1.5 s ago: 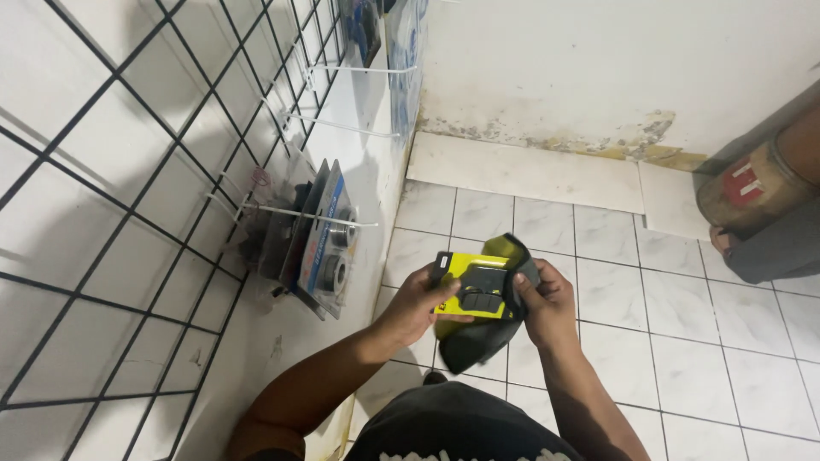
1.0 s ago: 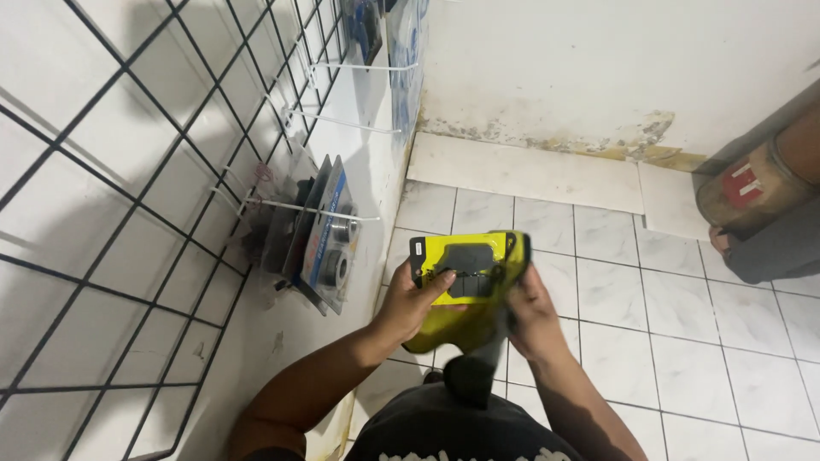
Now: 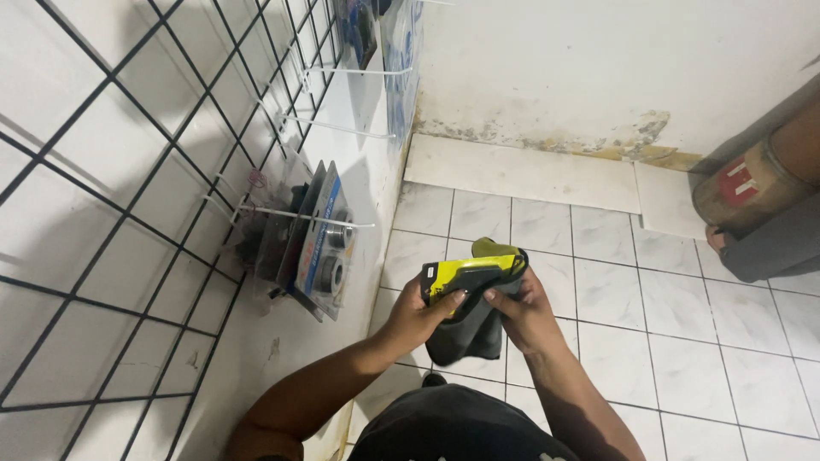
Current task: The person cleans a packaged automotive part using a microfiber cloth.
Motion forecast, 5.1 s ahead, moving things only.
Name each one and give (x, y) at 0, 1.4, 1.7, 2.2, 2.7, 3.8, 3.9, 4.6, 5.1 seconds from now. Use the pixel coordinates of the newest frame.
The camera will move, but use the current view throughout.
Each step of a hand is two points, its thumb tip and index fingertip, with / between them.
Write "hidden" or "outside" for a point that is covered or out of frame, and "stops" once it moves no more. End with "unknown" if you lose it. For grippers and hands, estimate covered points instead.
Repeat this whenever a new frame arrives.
right hand: (485, 293)/(489, 254) (488, 295)/(488, 260) (486, 298)/(490, 256) (492, 294)/(490, 260) (493, 292)/(488, 272) (490, 292)/(489, 265) (492, 291)/(489, 264) (492, 302)/(489, 269) (506, 290)/(494, 277)

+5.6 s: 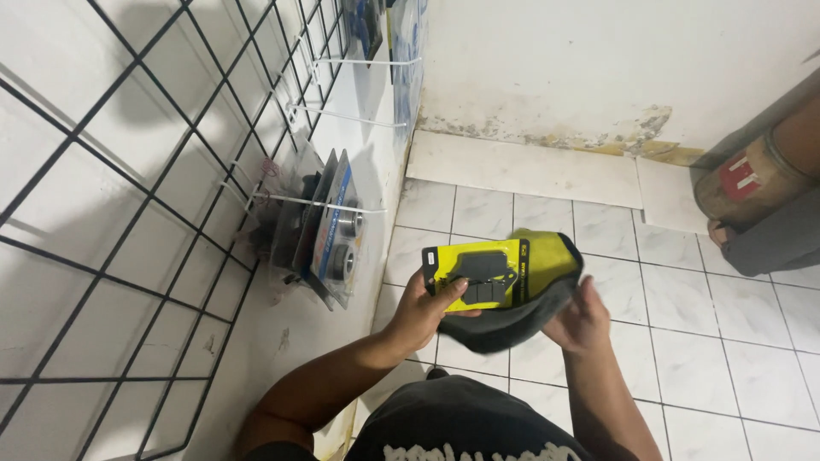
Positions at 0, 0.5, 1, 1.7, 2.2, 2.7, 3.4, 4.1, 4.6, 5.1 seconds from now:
yellow brake pad package: (477, 274) (482, 276) (485, 278) (487, 265) (472, 250) (469, 244) (465, 242) (458, 238) (461, 242) (464, 247)
grey and yellow microfiber cloth: (525, 301) (501, 310) (503, 321) (485, 313) (476, 297) (483, 299) (482, 302) (472, 286) (475, 288) (489, 303)
left hand: (464, 282)/(471, 265) (472, 289)/(476, 272) (472, 289)/(475, 269) (477, 292)/(483, 276) (461, 274)/(458, 251) (458, 268)/(451, 236) (457, 269)/(452, 238) (453, 267)/(444, 238) (455, 270)/(447, 241) (460, 276)/(451, 244)
right hand: (590, 280)/(538, 269) (499, 297)/(502, 270) (526, 270)/(513, 264) (500, 280)/(501, 264) (488, 280)/(485, 264) (507, 265)/(498, 254) (506, 258)/(495, 253) (468, 278)/(476, 254) (473, 278)/(478, 259) (514, 259)/(509, 242)

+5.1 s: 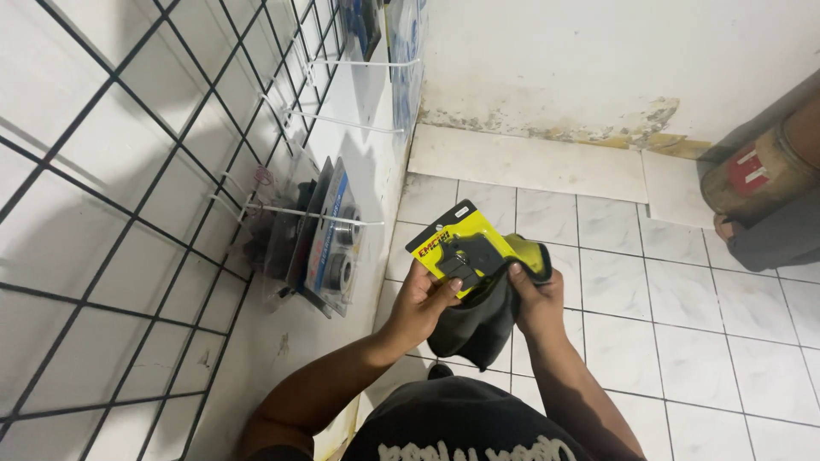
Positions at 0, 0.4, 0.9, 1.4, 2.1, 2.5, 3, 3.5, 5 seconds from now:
yellow brake pad package: (461, 252) (460, 246) (457, 246) (461, 246) (461, 248) (465, 251) (464, 254) (464, 247) (481, 257)
grey and yellow microfiber cloth: (487, 310) (479, 302) (469, 304) (469, 303) (469, 307) (476, 313) (484, 310) (470, 320) (512, 285)
left hand: (457, 283)/(448, 249) (451, 274)/(445, 246) (451, 280)/(446, 252) (455, 278)/(450, 250) (456, 281)/(450, 253) (457, 284)/(453, 255) (456, 282)/(449, 251) (449, 269)/(457, 254) (472, 301)/(476, 267)
right hand: (513, 265)/(508, 247) (497, 272)/(495, 254) (480, 280)/(483, 263) (469, 291)/(488, 258) (475, 287)/(477, 268) (489, 281)/(489, 270) (507, 270)/(505, 253) (505, 268)/(496, 262) (497, 294)/(508, 269)

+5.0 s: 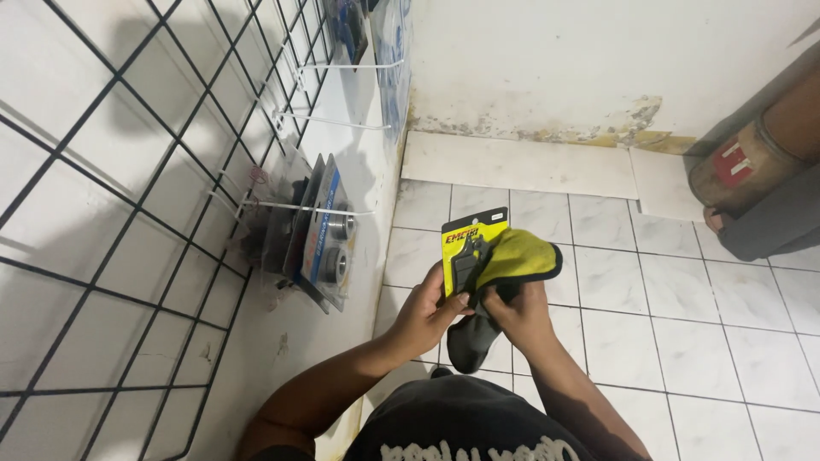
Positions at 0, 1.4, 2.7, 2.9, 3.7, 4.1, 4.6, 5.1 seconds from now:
yellow brake pad package: (471, 252) (467, 253) (460, 244) (460, 245) (468, 248) (463, 237) (470, 255) (462, 244)
grey and yellow microfiber cloth: (504, 279) (498, 275) (483, 258) (486, 257) (494, 259) (493, 263) (500, 279) (469, 289)
left hand: (465, 295)/(467, 262) (464, 295)/(465, 259) (453, 283)/(443, 226) (453, 287)/(444, 228) (457, 286)/(454, 234) (448, 277)/(434, 227) (454, 281)/(459, 232) (450, 266)/(420, 212)
right hand: (490, 288)/(498, 263) (486, 285)/(484, 268) (484, 247)/(496, 218) (485, 245)/(496, 219) (502, 232)/(512, 205) (499, 249)/(498, 218) (507, 264)/(503, 231) (487, 271)/(483, 254)

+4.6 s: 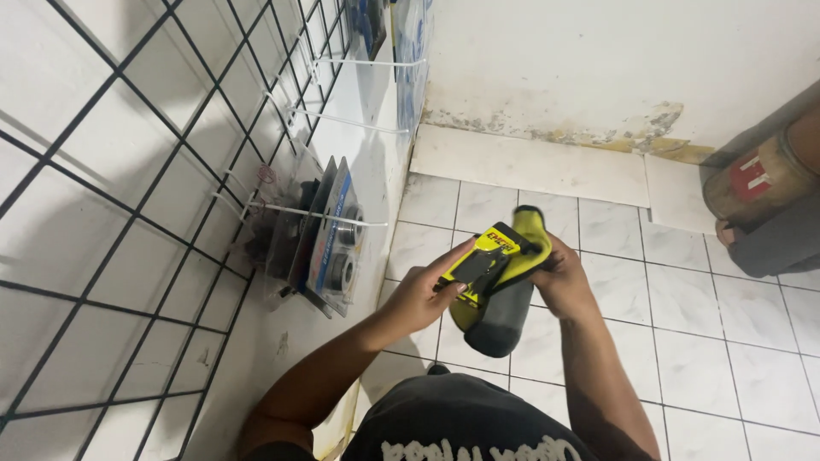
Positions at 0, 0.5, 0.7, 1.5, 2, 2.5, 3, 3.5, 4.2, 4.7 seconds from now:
yellow brake pad package: (482, 261) (474, 249) (476, 249) (474, 248) (475, 247) (477, 250) (476, 252) (467, 237) (472, 267) (453, 244)
grey and yellow microfiber cloth: (510, 286) (477, 293) (493, 298) (483, 294) (485, 290) (487, 288) (485, 288) (483, 274) (503, 243) (480, 265)
left hand: (464, 287)/(472, 237) (460, 271)/(433, 213) (459, 272)/(436, 213) (459, 269)/(432, 210) (458, 270)/(430, 209) (462, 274)/(434, 210) (463, 278)/(438, 214) (450, 267)/(429, 223) (465, 287)/(471, 254) (438, 262)/(458, 248)
right hand: (517, 271)/(516, 237) (496, 276)/(494, 258) (510, 285)/(501, 265) (507, 278)/(498, 251) (505, 275)/(500, 240) (507, 264)/(506, 246) (507, 266)/(505, 250) (496, 255)/(495, 241) (506, 234)/(499, 229) (479, 287)/(477, 254)

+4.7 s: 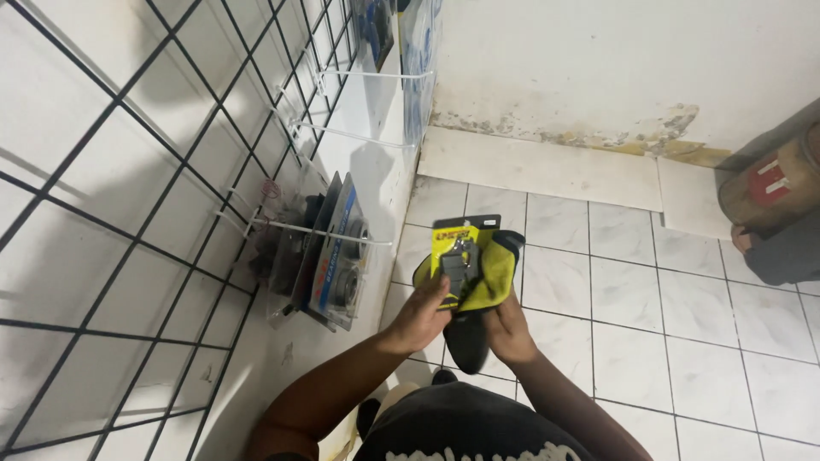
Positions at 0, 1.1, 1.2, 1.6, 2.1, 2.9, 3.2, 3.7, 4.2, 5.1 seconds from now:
yellow brake pad package: (460, 260) (492, 250) (495, 251) (487, 247) (491, 242) (502, 222) (483, 223) stops
grey and yellow microfiber cloth: (487, 282) (502, 248) (507, 249) (498, 246) (497, 243) (490, 259) (476, 266) stops
left hand: (445, 278)/(465, 264) (459, 246)/(492, 240) (450, 246)/(490, 237) (451, 246)/(487, 234) (444, 236)/(489, 229) (456, 243)/(493, 241) (429, 239)/(472, 239) (429, 251)/(466, 248) (436, 256)/(472, 250) (432, 255)/(464, 248)
right hand: (486, 304)/(485, 270) (470, 272)/(469, 233) (471, 274)/(473, 233) (467, 268)/(467, 228) (470, 266)/(471, 226) (467, 279)/(468, 238) (454, 299)/(448, 262) (448, 302)/(442, 269) (456, 301)/(452, 264) (449, 302)/(445, 262)

